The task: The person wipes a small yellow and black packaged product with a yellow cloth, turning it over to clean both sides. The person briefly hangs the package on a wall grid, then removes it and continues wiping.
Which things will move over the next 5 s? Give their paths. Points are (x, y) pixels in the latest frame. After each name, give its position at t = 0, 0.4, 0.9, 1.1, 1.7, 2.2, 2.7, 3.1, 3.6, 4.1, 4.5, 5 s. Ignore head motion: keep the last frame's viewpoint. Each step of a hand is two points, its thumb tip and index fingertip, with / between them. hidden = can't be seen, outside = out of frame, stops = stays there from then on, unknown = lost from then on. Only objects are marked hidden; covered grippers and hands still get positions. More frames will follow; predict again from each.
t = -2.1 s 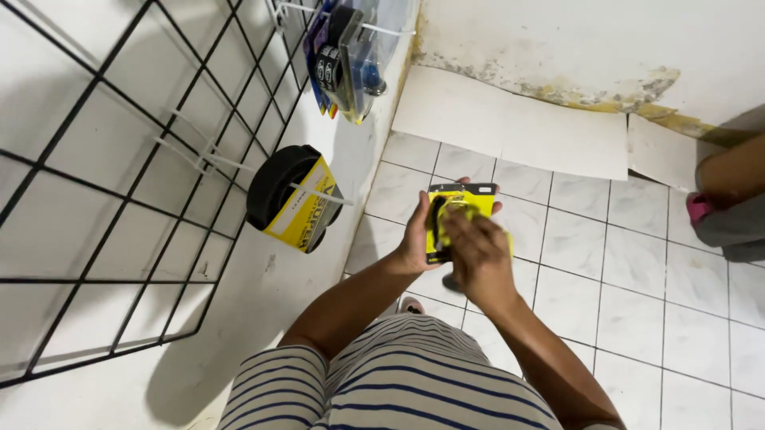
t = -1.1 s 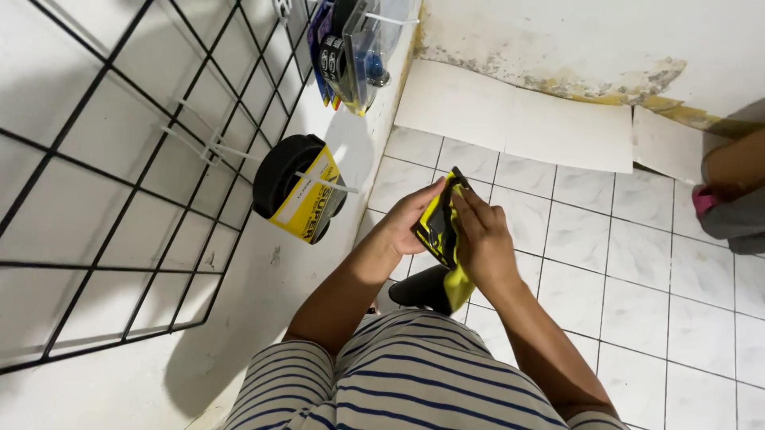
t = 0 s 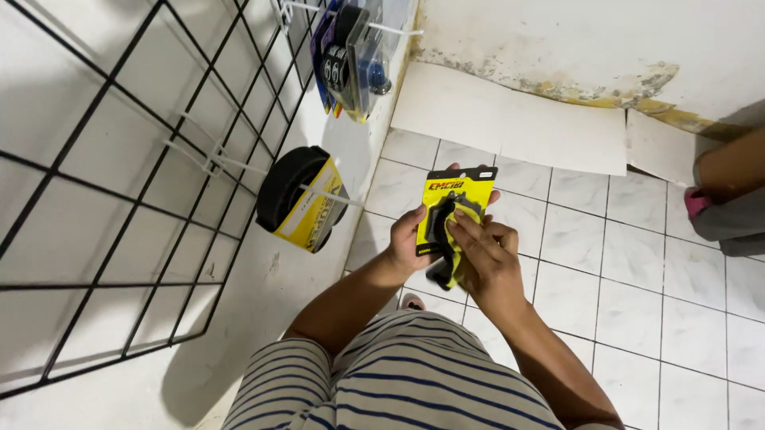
yellow and black brake pad package: (452, 208) (460, 182) (475, 174) (476, 179) (485, 189) (494, 181) (473, 189) (498, 185) (493, 181) (489, 188) (491, 186) (479, 184)
yellow cloth with black trim: (455, 248) (443, 250) (437, 265) (441, 266) (452, 262) (456, 233) (482, 237) (451, 244) (448, 251) (457, 255) (466, 271) (455, 274)
left hand: (421, 203)/(460, 160) (418, 165)/(463, 132) (427, 167)/(471, 156) (421, 188)/(449, 173) (444, 192)/(479, 184) (438, 193)/(468, 187) (439, 192)/(478, 184) (435, 166)/(481, 189) (419, 156)/(485, 182) (442, 158)/(511, 163) (443, 179)/(477, 182) (430, 175)/(491, 151)
right hand: (460, 241)/(447, 224) (457, 242)/(445, 219) (466, 255)/(459, 218) (466, 253)/(459, 217) (482, 251)/(481, 213) (481, 222)/(468, 190) (501, 212)/(487, 187) (453, 235)/(439, 215) (456, 232)/(440, 212) (466, 253)/(445, 236) (468, 254)/(447, 238) (487, 250)/(464, 225)

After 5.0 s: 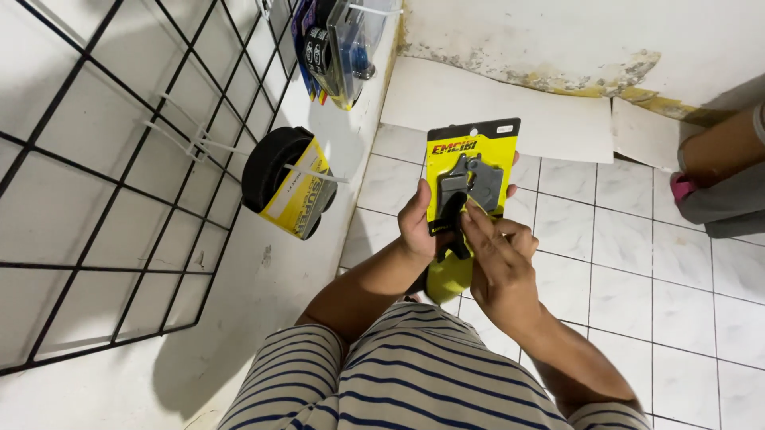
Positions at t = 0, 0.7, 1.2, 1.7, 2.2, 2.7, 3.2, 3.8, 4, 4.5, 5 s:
yellow and black brake pad package: (470, 174) (472, 177) (470, 188) (465, 185) (460, 199) (461, 200) (472, 220) (467, 216) (466, 211) (467, 166) (476, 170)
yellow cloth with black trim: (448, 265) (441, 238) (455, 275) (485, 268) (484, 265) (493, 255) (508, 239) (480, 172) (476, 180) (461, 259) (482, 205)
left hand: (420, 167)/(481, 141) (417, 162)/(477, 154) (416, 176)/(468, 172) (420, 172)/(481, 152) (411, 185)/(462, 172) (413, 190)/(459, 173) (442, 202)/(488, 196) (435, 190)/(483, 188) (430, 183)/(480, 184) (424, 156)/(473, 151) (408, 151)/(462, 179)
right hand: (479, 241)/(456, 216) (455, 242)/(428, 228) (469, 258)/(439, 247) (491, 262)/(478, 245) (518, 241)/(491, 232) (520, 232)/(493, 221) (522, 202)/(500, 186) (479, 193)/(464, 184) (468, 200)/(452, 191) (476, 220)/(456, 203) (439, 224)/(425, 198)

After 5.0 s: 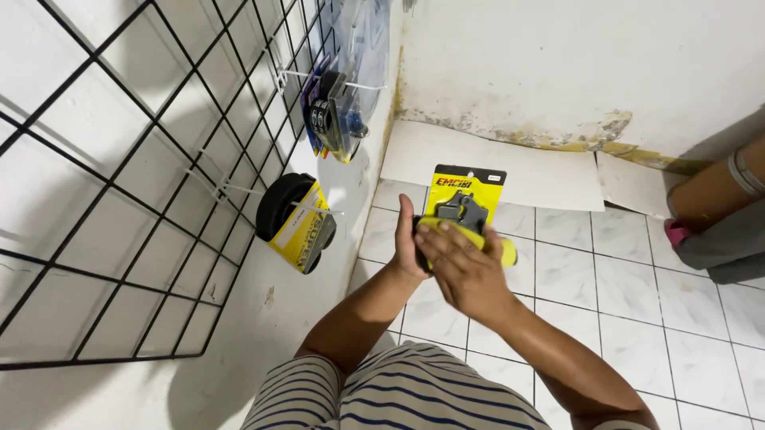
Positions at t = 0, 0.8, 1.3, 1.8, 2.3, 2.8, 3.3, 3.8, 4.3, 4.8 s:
yellow and black brake pad package: (461, 208) (450, 203) (433, 204) (454, 204) (483, 202) (485, 198) (500, 209) (503, 211) (507, 211) (499, 205)
yellow cloth with black trim: (469, 238) (449, 267) (458, 270) (450, 269) (468, 272) (472, 271) (480, 281) (477, 280) (483, 276) (488, 272)
left hand: (401, 194)/(449, 216) (398, 197)/(450, 193) (417, 218)/(447, 207) (436, 221)/(452, 189) (463, 236)/(440, 193) (464, 241)/(443, 194) (471, 259)/(460, 209) (465, 256)/(460, 207) (467, 261)/(463, 210) (467, 261)/(455, 212)
right hand: (431, 257)/(417, 234) (444, 258)/(434, 229) (453, 211)/(465, 168) (472, 230)/(478, 210) (507, 234)/(504, 229) (503, 231)/(510, 219) (500, 236)/(516, 218) (500, 235)/(514, 222) (491, 248)/(522, 222) (482, 244)/(520, 204)

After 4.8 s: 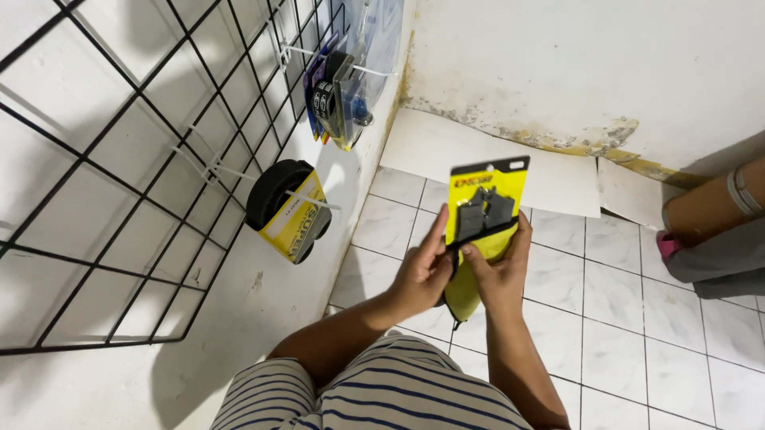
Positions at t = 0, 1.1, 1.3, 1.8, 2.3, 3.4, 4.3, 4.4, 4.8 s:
yellow and black brake pad package: (485, 205) (477, 217) (473, 211) (471, 205) (479, 211) (454, 206) (462, 209) (459, 212) (462, 203)
yellow cloth with black trim: (467, 272) (470, 276) (464, 276) (463, 276) (466, 271) (450, 270) (455, 272) (465, 270) (454, 264)
left hand: (447, 259)/(439, 209) (436, 255)/(434, 209) (432, 248)/(429, 202) (430, 245)/(427, 198) (440, 259)/(431, 211) (431, 241)/(420, 209) (434, 242)/(430, 207) (434, 238)/(431, 202) (441, 225)/(416, 178)
right hand: (464, 244)/(507, 207) (514, 223)/(512, 231) (499, 232)/(496, 238) (494, 234)/(493, 241) (514, 215)/(511, 221) (481, 220)/(492, 215) (492, 221)/(502, 219) (502, 217)/(512, 216) (477, 219)/(491, 216)

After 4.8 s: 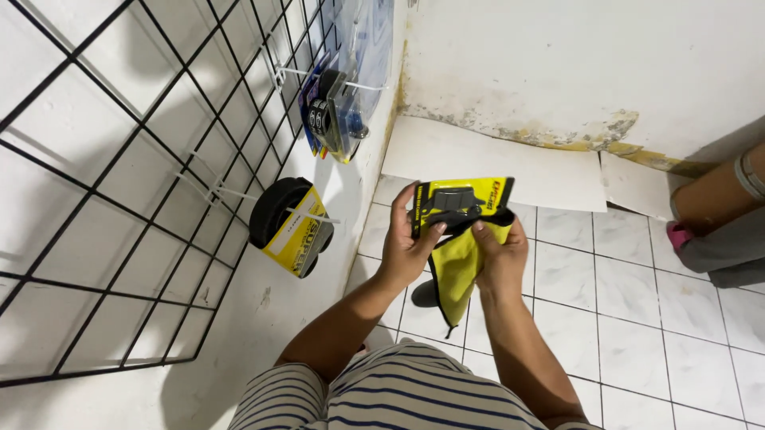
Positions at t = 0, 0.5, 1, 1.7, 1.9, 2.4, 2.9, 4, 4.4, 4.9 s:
yellow and black brake pad package: (461, 204) (465, 194) (468, 174) (467, 178) (469, 186) (468, 204) (466, 205) (470, 207) (464, 220) (462, 195)
yellow cloth with black trim: (458, 265) (466, 250) (460, 244) (463, 243) (465, 249) (489, 251) (479, 250) (470, 262) (487, 270) (454, 249)
left hand: (442, 227)/(414, 183) (440, 217)/(413, 171) (441, 196)/(414, 148) (445, 199)/(415, 152) (446, 207)/(422, 158) (451, 224)/(449, 174) (450, 224)/(448, 177) (445, 224)/(421, 177) (450, 238)/(454, 190) (446, 220)/(423, 181)
right hand: (477, 219)/(492, 215) (492, 205)/(498, 204) (488, 193)/(495, 190) (499, 189)/(502, 190) (496, 199)/(502, 199) (500, 198)/(505, 198) (508, 198)/(509, 195) (502, 215)/(504, 220) (490, 230)/(500, 234) (492, 215)/(486, 220)

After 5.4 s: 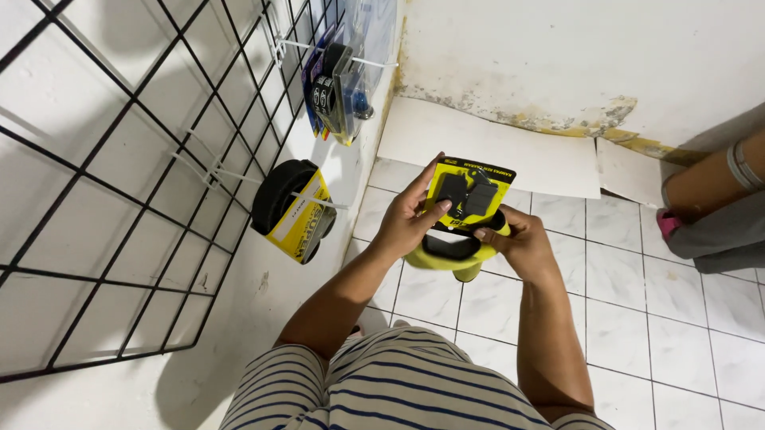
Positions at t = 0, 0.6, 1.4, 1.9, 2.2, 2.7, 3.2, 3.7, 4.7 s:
yellow and black brake pad package: (466, 193) (466, 192) (474, 199) (473, 183) (486, 200) (479, 196) (471, 183) (471, 189) (474, 183)
yellow cloth with black trim: (454, 253) (466, 259) (472, 257) (459, 259) (479, 257) (473, 255) (459, 240) (469, 244) (471, 240)
left hand: (450, 205)/(439, 153) (443, 203)/(430, 156) (450, 214)/(440, 167) (448, 196)/(430, 147) (465, 214)/(465, 165) (464, 215)/(464, 162) (442, 195)/(447, 172) (438, 201)/(445, 183) (460, 218)/(455, 195)
right hand: (474, 234)/(477, 222) (485, 213)/(486, 220) (506, 205)/(506, 216) (484, 220)/(482, 225) (526, 202)/(527, 213) (521, 204)/(514, 207) (504, 208)/(498, 207) (517, 200)/(512, 205) (521, 195)/(515, 198)

